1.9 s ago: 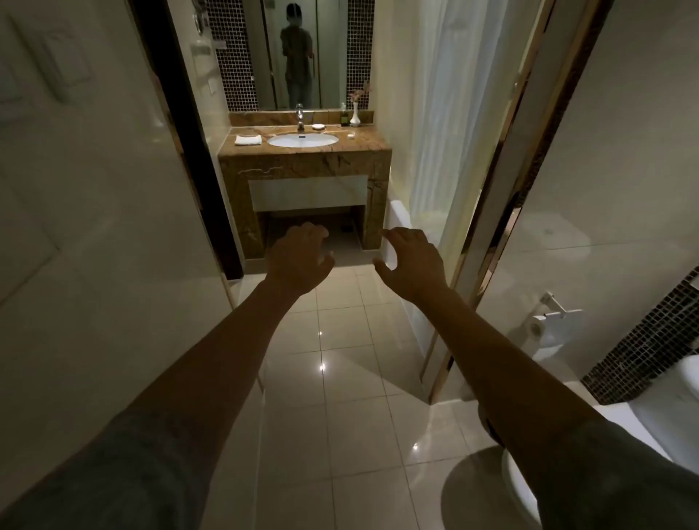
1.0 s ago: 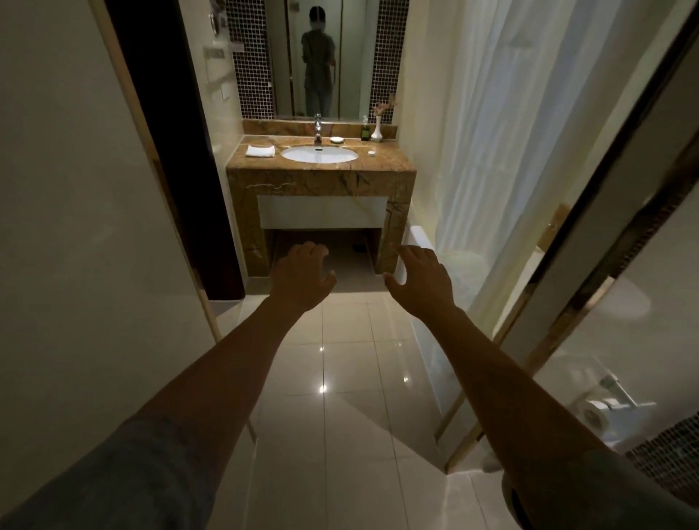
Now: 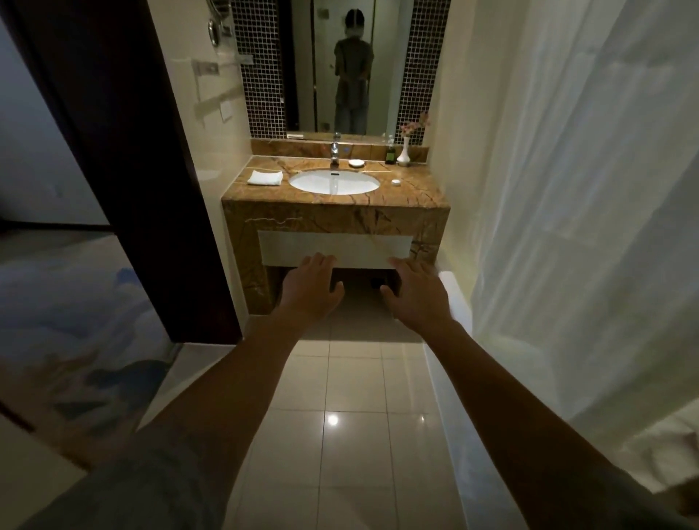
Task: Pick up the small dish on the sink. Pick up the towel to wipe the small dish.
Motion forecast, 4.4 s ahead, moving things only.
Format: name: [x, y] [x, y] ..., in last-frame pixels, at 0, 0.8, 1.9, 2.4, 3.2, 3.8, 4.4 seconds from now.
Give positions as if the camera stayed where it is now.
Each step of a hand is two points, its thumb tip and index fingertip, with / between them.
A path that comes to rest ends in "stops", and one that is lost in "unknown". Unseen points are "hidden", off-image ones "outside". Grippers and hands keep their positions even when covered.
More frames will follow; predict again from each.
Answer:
left hand: [342, 281]/[333, 259] [328, 208]/[324, 193] [334, 154]/[330, 150] [327, 148]/[325, 145] [347, 149]/[345, 148] [355, 157]/[353, 159] [349, 164]/[347, 165]
right hand: [381, 285]/[392, 260] [357, 203]/[364, 186] [352, 162]/[356, 154] [347, 151]/[351, 146] [364, 152]/[366, 148] [365, 159]/[367, 157] [364, 164]/[363, 164]

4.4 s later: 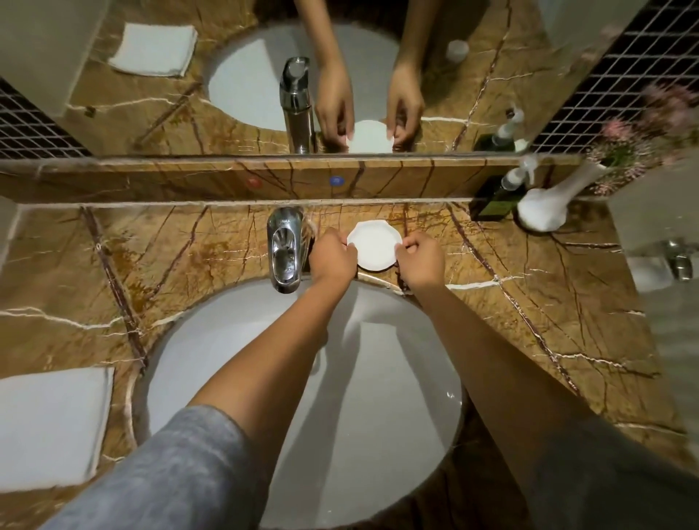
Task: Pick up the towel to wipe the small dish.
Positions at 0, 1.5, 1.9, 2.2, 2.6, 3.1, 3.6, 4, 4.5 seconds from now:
small white dish: [375, 245] [332, 376] [304, 382] [251, 366] [102, 419] outside outside outside outside
white hand towel: [49, 428] [49, 428] [49, 428] [49, 428] [49, 428] [49, 428] [63, 414] [23, 455] [14, 470]
left hand: [348, 245]/[343, 243] [300, 371]/[300, 369] [277, 381]/[274, 374] [223, 373]/[223, 366] [61, 436]/[89, 439] outside outside outside outside
right hand: [401, 246]/[399, 248] [365, 370]/[366, 369] [331, 364]/[341, 378] [277, 348]/[287, 360] [118, 392]/[133, 391] outside/[19, 459] [36, 416]/[65, 363] [19, 443]/outside [26, 508]/outside

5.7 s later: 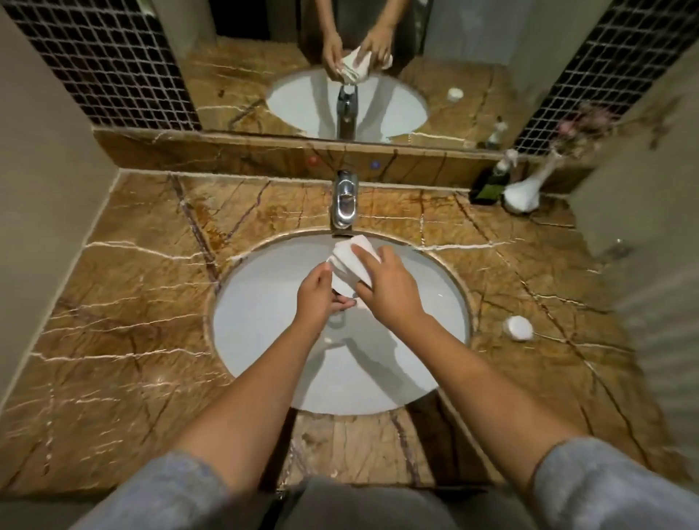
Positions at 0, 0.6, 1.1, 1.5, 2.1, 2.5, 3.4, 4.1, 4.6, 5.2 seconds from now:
small white dish: [345, 279] [380, 274] [367, 268] [363, 274] [380, 270] [387, 283] [360, 273] [347, 287] [350, 284] [351, 280]
white hand towel: [355, 260] [395, 287] [384, 286] [385, 294] [410, 270] [407, 263] [379, 275] [396, 292] [359, 275] [356, 279]
left hand: [326, 269]/[336, 267] [356, 268]/[365, 268] [343, 262]/[351, 261] [339, 265]/[346, 269] [357, 264]/[366, 257] [376, 273]/[376, 276] [348, 280]/[353, 259] [332, 289]/[330, 278] [343, 285]/[350, 271] [337, 280]/[348, 268]
right hand: [357, 281]/[356, 245] [404, 288]/[396, 271] [390, 285]/[379, 287] [392, 292]/[380, 285] [419, 274]/[401, 256] [413, 263]/[400, 248] [385, 281]/[368, 258] [405, 302]/[393, 279] [358, 295]/[352, 267] [357, 298]/[347, 273]

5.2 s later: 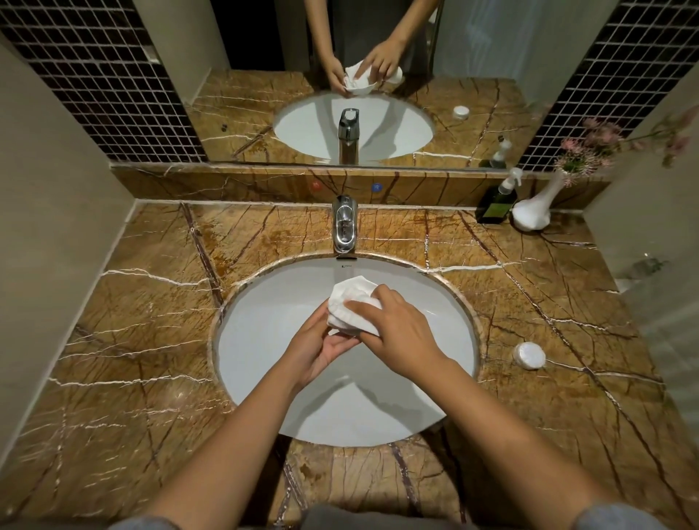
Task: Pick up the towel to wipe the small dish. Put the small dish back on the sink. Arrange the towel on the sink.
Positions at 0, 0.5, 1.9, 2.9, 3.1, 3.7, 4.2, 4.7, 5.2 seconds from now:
small white dish: [352, 306] [352, 313] [43, 423] [379, 289] [401, 262] [402, 231] stops
white hand towel: [356, 306] [357, 328] [113, 392] [118, 397] stops
left hand: [337, 307]/[349, 294] [330, 305]/[348, 305] outside/[10, 437] [355, 295]/[360, 296] [378, 266]/[384, 264] [380, 232]/[382, 232] [384, 234]/[386, 235] [342, 345]/[347, 343] [379, 343]/[383, 339]
right hand: [355, 327]/[347, 300] [365, 340]/[348, 321] [84, 419]/[88, 376] [401, 290]/[400, 297] [422, 264]/[421, 270] [418, 232]/[419, 236] [429, 230]/[433, 230] [501, 348]/[511, 332] [514, 362]/[523, 342]

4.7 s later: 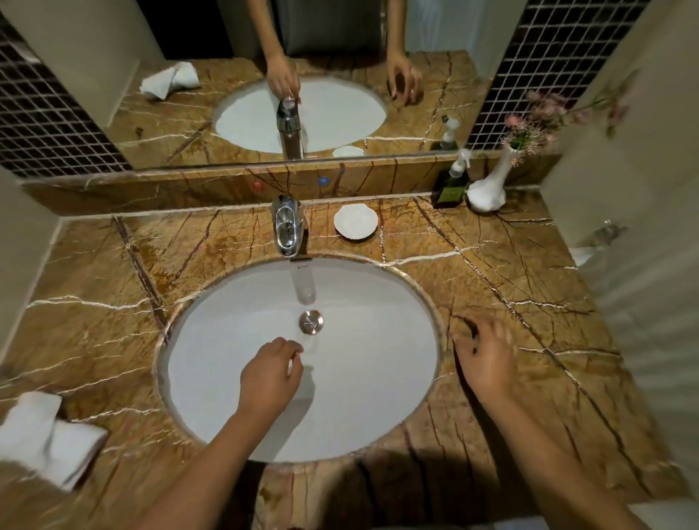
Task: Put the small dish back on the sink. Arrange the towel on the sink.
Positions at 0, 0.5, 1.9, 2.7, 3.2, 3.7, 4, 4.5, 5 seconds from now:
white hand towel: [49, 441] [49, 441] [49, 441] [49, 441] [43, 438] [48, 428] [62, 415] [88, 421] [97, 407]
small round white soap: hidden [479, 347] [353, 220] stops
left hand: [296, 355]/[302, 351] [333, 350]/[338, 344] [305, 293]/[307, 290] [245, 317]/[249, 302] [35, 482]/[32, 445] [3, 489]/[12, 424] [10, 464]/[21, 399] [27, 438]/[36, 408] [25, 429]/[19, 413]
right hand: [461, 337]/[470, 320] [474, 351]/[481, 329] [347, 226]/[352, 202] [273, 305]/[274, 296] [68, 445]/[79, 412] [52, 480]/[51, 442] [51, 456]/[60, 420] [40, 414]/[57, 408] [69, 391]/[61, 379]

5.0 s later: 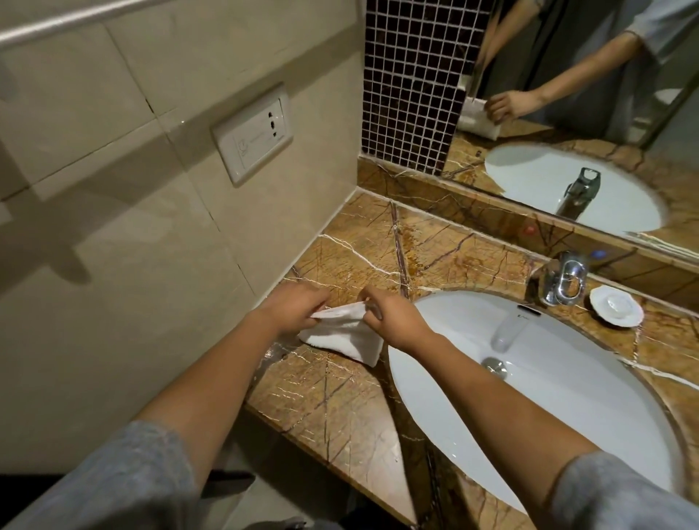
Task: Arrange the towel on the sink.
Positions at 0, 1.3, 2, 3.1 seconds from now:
white hand towel: [344, 331] [350, 310] [316, 333] [343, 326]
left hand: [319, 318]/[322, 305] [313, 311]/[316, 307] [259, 357]/[284, 333] [338, 304]/[340, 277]
right hand: [365, 311]/[361, 300] [356, 343]/[354, 337] [306, 373]/[292, 350] [343, 321]/[346, 294]

